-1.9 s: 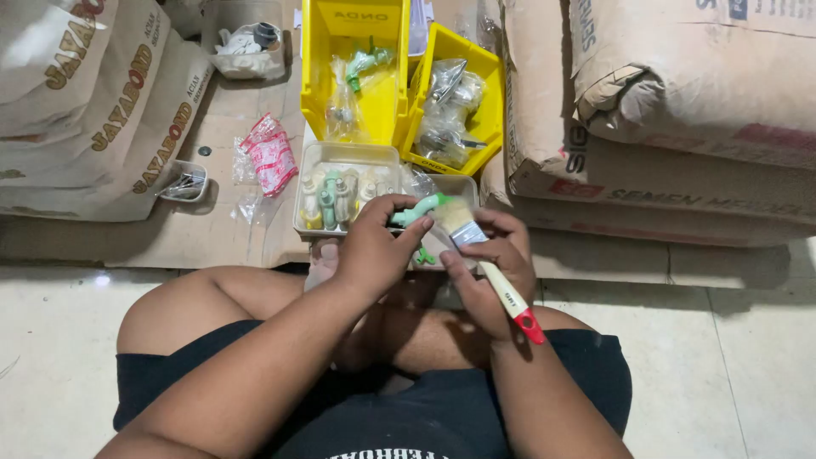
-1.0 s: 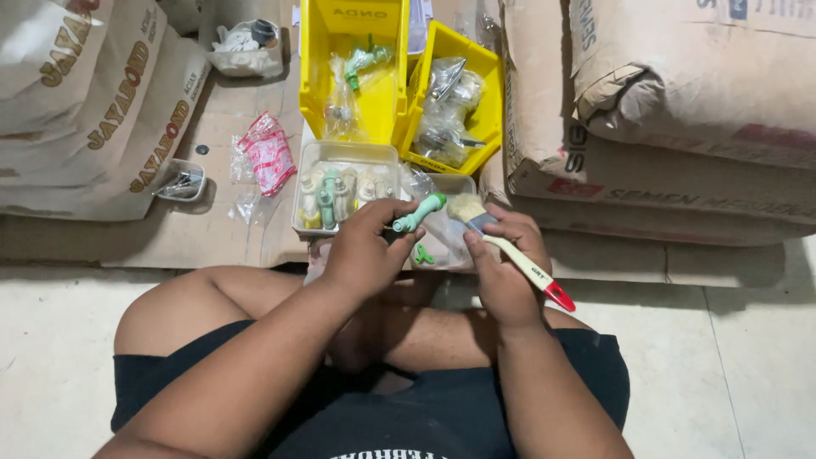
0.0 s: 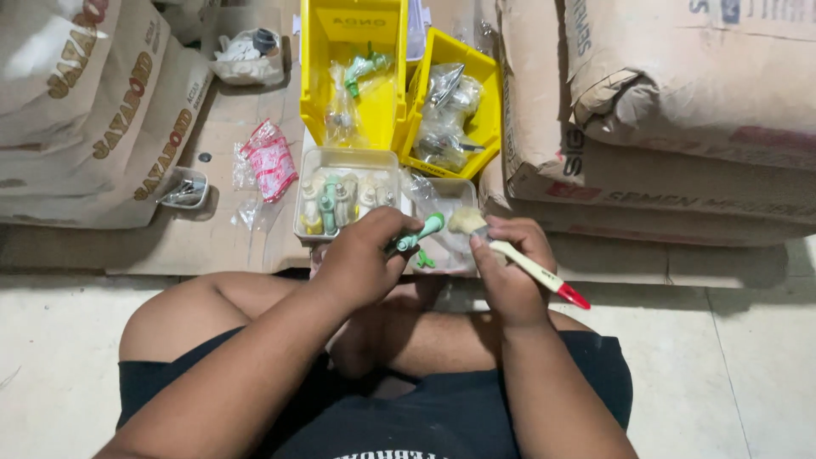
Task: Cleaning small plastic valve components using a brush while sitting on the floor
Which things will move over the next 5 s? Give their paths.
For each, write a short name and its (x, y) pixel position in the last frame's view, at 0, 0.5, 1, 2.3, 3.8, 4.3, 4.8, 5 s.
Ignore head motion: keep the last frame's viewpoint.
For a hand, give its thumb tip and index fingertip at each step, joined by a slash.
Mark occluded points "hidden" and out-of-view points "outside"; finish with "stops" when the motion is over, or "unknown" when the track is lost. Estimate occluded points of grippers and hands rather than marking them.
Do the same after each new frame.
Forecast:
mint green plastic faucet: (420, 232) (411, 248) (412, 245) (410, 243) (405, 244) (399, 238) (400, 229) (401, 236)
paintbrush with red-tipped cream handle: (515, 256) (501, 278) (515, 264) (506, 263) (496, 281) (482, 301) (488, 283) (473, 304)
left hand: (408, 249)/(420, 225) (416, 259)/(418, 236) (413, 257)/(420, 234) (411, 252)/(413, 235) (413, 242)/(412, 226) (406, 228)/(409, 222) (387, 217)/(392, 217) (391, 219)/(397, 219)
right hand: (475, 237)/(493, 237) (455, 261)/(470, 257) (474, 247)/(487, 244) (462, 245)/(476, 243) (454, 253)/(464, 251) (432, 274)/(442, 268) (447, 255)/(457, 253) (424, 275)/(434, 271)

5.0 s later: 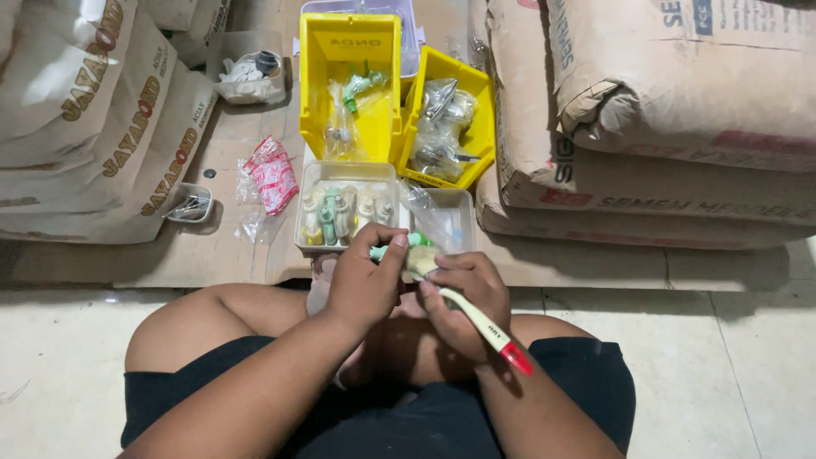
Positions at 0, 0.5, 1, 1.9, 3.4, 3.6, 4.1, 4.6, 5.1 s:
mint green plastic faucet: (400, 246) (397, 240) (402, 244) (410, 253) (392, 257) (398, 255) (392, 252) (409, 260) (413, 259)
paintbrush with red-tipped cream handle: (471, 310) (484, 286) (485, 303) (500, 280) (475, 296) (468, 306) (469, 302) (500, 284) (500, 296)
left hand: (390, 230)/(396, 229) (389, 230)/(395, 231) (394, 228)/(404, 228) (393, 237)/(412, 238) (399, 254)/(401, 244) (391, 252)/(404, 244) (399, 248)/(404, 238) (412, 251)/(416, 244) (419, 260)/(423, 243)
right hand: (422, 283)/(431, 279) (444, 260)/(456, 257) (433, 277)/(444, 272) (458, 252)/(466, 251) (437, 275)/(438, 268) (424, 288)/(425, 276) (424, 279)/(426, 257) (467, 252)/(472, 255) (461, 264)/(467, 262)

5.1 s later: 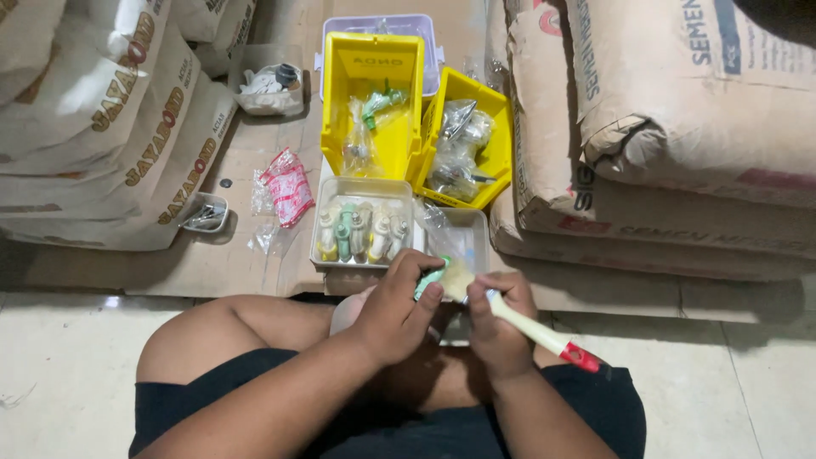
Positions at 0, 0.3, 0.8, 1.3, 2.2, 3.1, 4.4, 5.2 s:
mint green plastic faucet: (431, 278) (429, 278) (419, 275) (415, 273) (435, 270) (418, 274) (428, 288) (416, 282)
paintbrush with red-tipped cream handle: (516, 319) (521, 305) (489, 341) (504, 314) (524, 300) (496, 329) (498, 333) (500, 326)
left hand: (438, 280)/(441, 262) (429, 287)/(438, 267) (414, 288)/(422, 265) (417, 286)/(423, 262) (441, 287)/(438, 254) (424, 294)/(430, 261) (425, 319)/(441, 278) (419, 300)/(431, 262)
right hand: (478, 285)/(483, 282) (486, 276)/(489, 275) (445, 318)/(455, 302) (467, 289)/(470, 284) (489, 268)/(489, 271) (448, 309)/(462, 294) (449, 311)/(460, 298) (457, 298)/(463, 293)

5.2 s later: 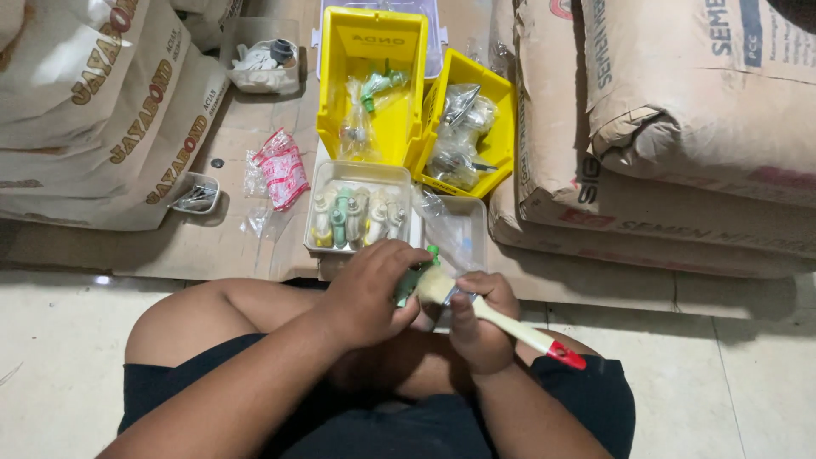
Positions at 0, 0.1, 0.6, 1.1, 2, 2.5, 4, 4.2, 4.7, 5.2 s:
paintbrush with red-tipped cream handle: (498, 320) (514, 305) (514, 316) (508, 331) (524, 308) (519, 327) (488, 320) (510, 307) stops
left hand: (417, 292)/(431, 253) (415, 288)/(426, 254) (419, 290)/(434, 252) (427, 288)/(443, 254) (425, 290)/(436, 256) (426, 288)/(435, 248) (415, 247)/(418, 224) (404, 238)/(415, 219) (421, 236)/(437, 223) (427, 256)/(438, 239)
right hand: (456, 291)/(462, 285) (477, 271)/(481, 273) (482, 283)/(483, 282) (462, 301)/(477, 286) (484, 271)/(496, 270) (477, 307)/(492, 285) (440, 293)/(460, 280) (460, 282)/(470, 274) (463, 291)/(474, 274) (463, 281)/(476, 271)

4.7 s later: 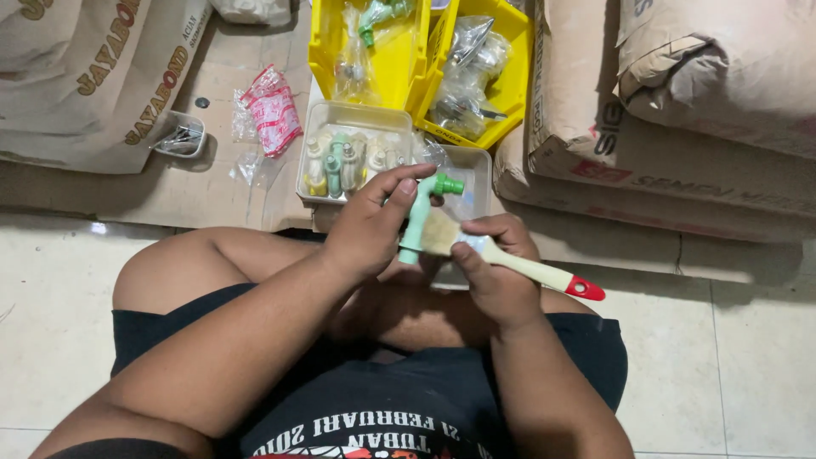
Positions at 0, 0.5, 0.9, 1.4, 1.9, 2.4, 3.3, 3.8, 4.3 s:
mint green plastic faucet: (420, 214) (422, 229) (425, 213) (426, 211) (425, 212) (423, 208) (424, 209) (432, 211) (415, 194)
paintbrush with red-tipped cream handle: (510, 260) (512, 265) (495, 274) (515, 259) (502, 264) (483, 290) (511, 247) (491, 283) (506, 255)
left hand: (417, 182)/(436, 169) (423, 204)/(436, 187) (415, 202)/(429, 180) (422, 211)/(433, 186) (429, 217)/(435, 192) (407, 212)/(423, 189) (420, 208)/(430, 186) (422, 217)/(434, 173) (408, 194)/(420, 156)
right hand: (460, 243)/(473, 226) (460, 232)/(475, 223) (427, 256)/(443, 241) (465, 224)/(479, 217) (445, 233)/(465, 223) (415, 262)/(434, 247) (472, 210)/(483, 207) (436, 242)/(452, 240) (461, 223)/(470, 222)

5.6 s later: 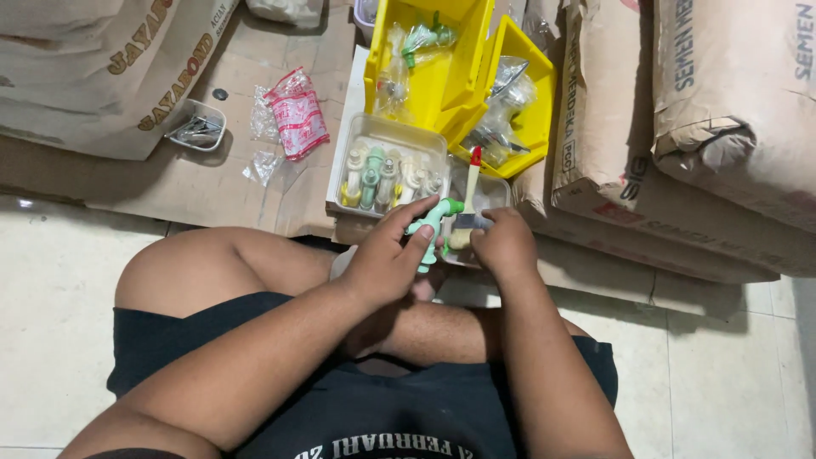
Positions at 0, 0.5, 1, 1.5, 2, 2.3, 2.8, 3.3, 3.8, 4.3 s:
mint green plastic faucet: (432, 228) (438, 234) (435, 222) (440, 240) (455, 252) (460, 267) (448, 261) (435, 240) (461, 244) (480, 223)
clear plastic bag: (459, 189) (517, 174) (441, 248) (461, 265) (467, 283) (469, 295) (478, 271) (461, 222) (446, 212) (405, 188)
left hand: (429, 227)/(438, 195) (440, 249)/(452, 224) (441, 243)/(438, 229) (447, 273)/(434, 262) (457, 284)/(441, 272) (466, 290)/(461, 278) (459, 254)/(446, 248) (426, 210)/(432, 219) (419, 207)/(422, 218) (375, 179)/(368, 186)
right hand: (479, 231)/(484, 215) (541, 235)/(544, 222) (462, 264)/(468, 247) (468, 291)/(484, 238) (478, 290)/(498, 239) (477, 279)/(485, 240) (517, 250)/(507, 235) (434, 271)/(451, 269) (467, 269)/(471, 255) (518, 250)/(508, 245)

